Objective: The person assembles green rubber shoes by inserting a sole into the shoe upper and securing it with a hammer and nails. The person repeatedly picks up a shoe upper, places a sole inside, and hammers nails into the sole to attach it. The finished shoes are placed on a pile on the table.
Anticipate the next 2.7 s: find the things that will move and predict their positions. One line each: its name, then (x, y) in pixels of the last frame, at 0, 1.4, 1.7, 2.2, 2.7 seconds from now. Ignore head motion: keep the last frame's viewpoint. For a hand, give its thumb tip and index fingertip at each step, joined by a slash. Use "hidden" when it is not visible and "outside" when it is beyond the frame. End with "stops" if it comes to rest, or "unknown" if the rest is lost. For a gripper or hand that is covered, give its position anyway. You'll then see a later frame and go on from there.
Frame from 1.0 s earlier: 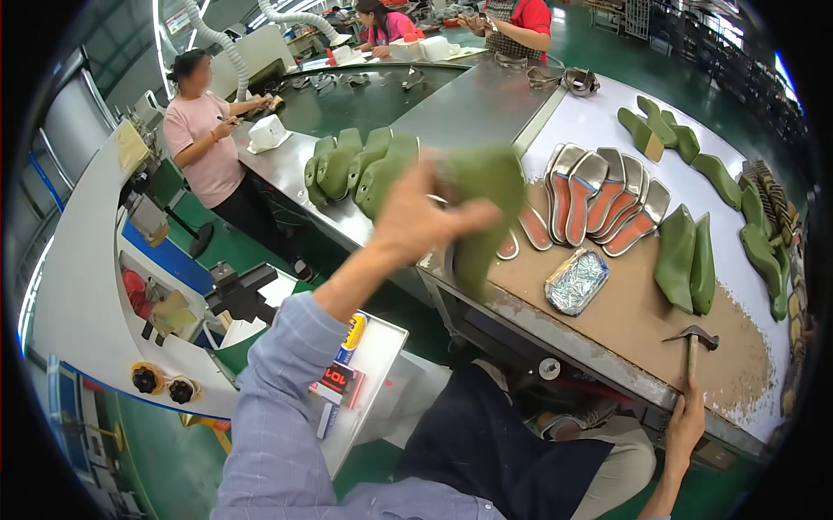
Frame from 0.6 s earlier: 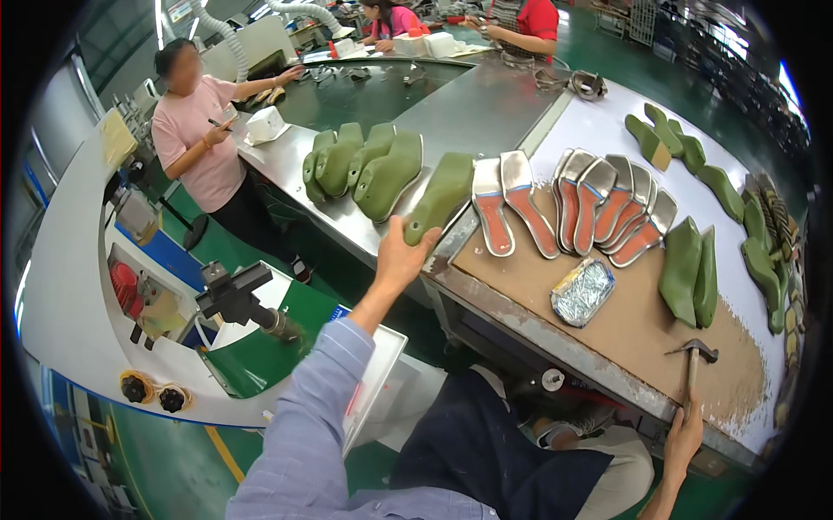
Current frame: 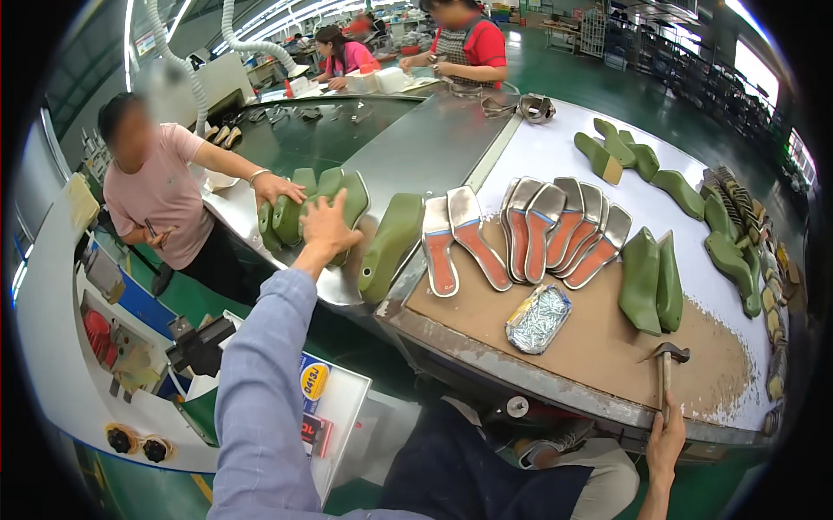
green shoe last: (391, 244) (391, 244) (391, 244) (395, 236) (305, 191)
pair of green shoe lasts with insoles: (340, 200) (333, 205) (295, 192) (313, 184) (313, 184)
left hand: (354, 234)/(340, 193) (337, 234)/(308, 228) (287, 206)/(263, 212) (384, 283)/(379, 236) (303, 204)/(300, 178)
right hand: (665, 419)/(673, 397) (659, 414)/(670, 400) (663, 416)/(674, 399) (661, 411)/(672, 398) (658, 383)/(675, 367)

